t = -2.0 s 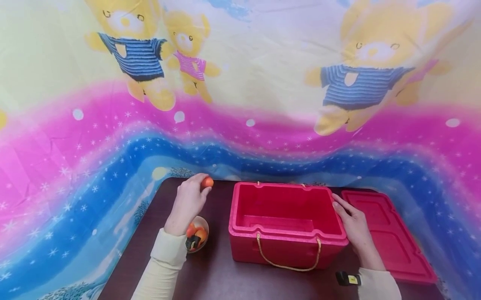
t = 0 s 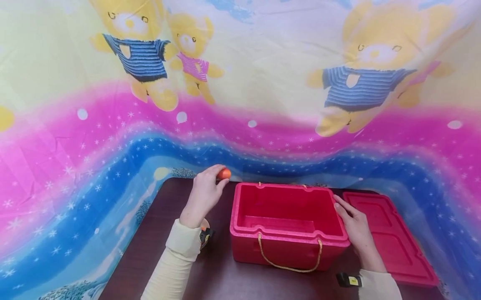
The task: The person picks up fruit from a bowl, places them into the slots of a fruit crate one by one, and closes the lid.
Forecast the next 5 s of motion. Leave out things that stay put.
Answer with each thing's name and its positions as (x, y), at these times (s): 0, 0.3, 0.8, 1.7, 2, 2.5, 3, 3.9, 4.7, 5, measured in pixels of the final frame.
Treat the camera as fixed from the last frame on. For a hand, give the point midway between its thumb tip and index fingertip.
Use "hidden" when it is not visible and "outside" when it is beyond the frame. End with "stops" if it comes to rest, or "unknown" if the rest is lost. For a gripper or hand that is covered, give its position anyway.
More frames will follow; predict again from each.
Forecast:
small red-orange fruit: (225, 173) (229, 174) (237, 174) (247, 174) (251, 174) (256, 174) (258, 177) (262, 180) (267, 187) (267, 190)
left hand: (230, 174) (234, 174) (241, 175) (251, 176) (256, 176) (261, 176) (263, 179) (268, 182) (273, 190) (273, 193)

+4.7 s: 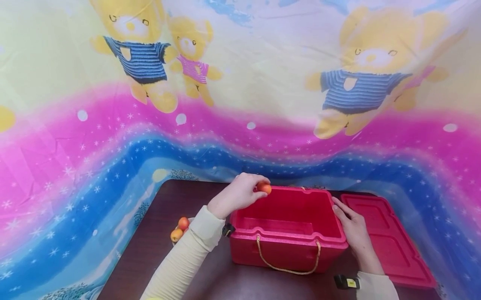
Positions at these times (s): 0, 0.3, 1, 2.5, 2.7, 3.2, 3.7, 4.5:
left hand: (271, 192) (271, 195) (271, 199) (231, 182) (219, 183) (203, 197) (202, 210) (195, 220)

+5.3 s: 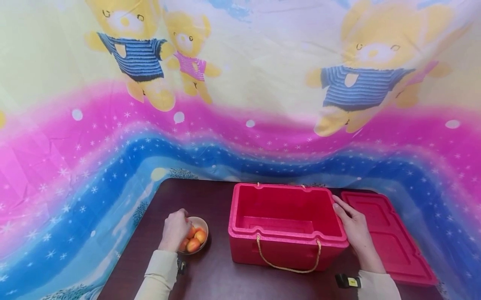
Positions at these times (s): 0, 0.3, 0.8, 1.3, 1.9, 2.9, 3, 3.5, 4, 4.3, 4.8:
small red-orange fruit: (186, 220) (186, 217) (188, 209) (194, 197) (204, 190) (226, 183) (228, 182) (236, 182) (243, 183) (245, 183) (253, 187)
left hand: (189, 219) (192, 217) (194, 208) (201, 196) (212, 189) (235, 184) (237, 183) (245, 182) (252, 183) (255, 184) (261, 188)

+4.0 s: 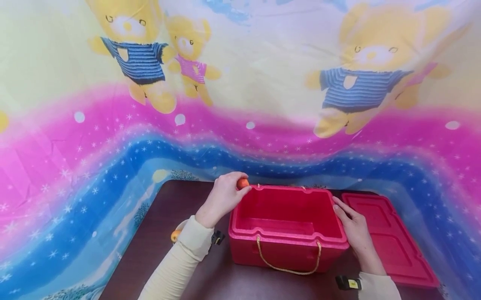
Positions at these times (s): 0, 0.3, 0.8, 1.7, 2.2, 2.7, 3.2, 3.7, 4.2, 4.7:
small red-orange fruit: (243, 183) (245, 184) (252, 187) (258, 195) (260, 199) (261, 200) (302, 234) stops
left hand: (252, 184) (254, 184) (261, 189) (266, 198) (269, 203) (269, 205) (268, 204) (254, 197) (224, 197) (209, 206)

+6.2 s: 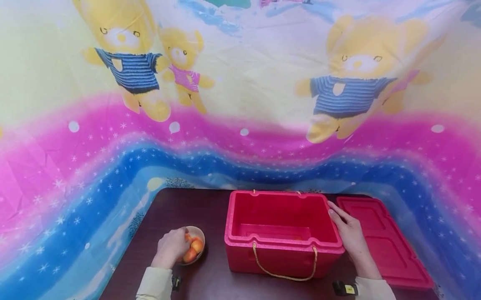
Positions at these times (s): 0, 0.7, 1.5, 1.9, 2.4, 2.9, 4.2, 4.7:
small yellow-orange fruit: hidden hidden hidden (185, 216) (190, 204) (197, 197) (218, 189) (224, 188)
left hand: (190, 238) (186, 242) (186, 233) (189, 216) (196, 203) (204, 195) (225, 188) (231, 188)

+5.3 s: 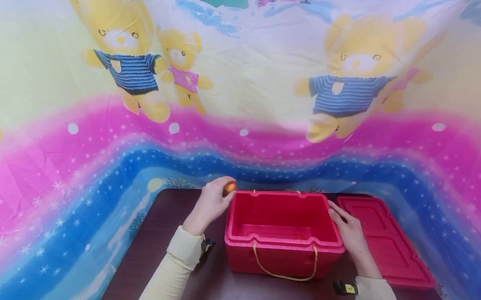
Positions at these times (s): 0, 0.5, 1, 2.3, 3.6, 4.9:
small yellow-orange fruit: (230, 187) (236, 186) (240, 185) (247, 191) (253, 236) (253, 236)
left hand: (238, 188) (243, 187) (248, 188) (256, 196) (260, 201) (205, 207)

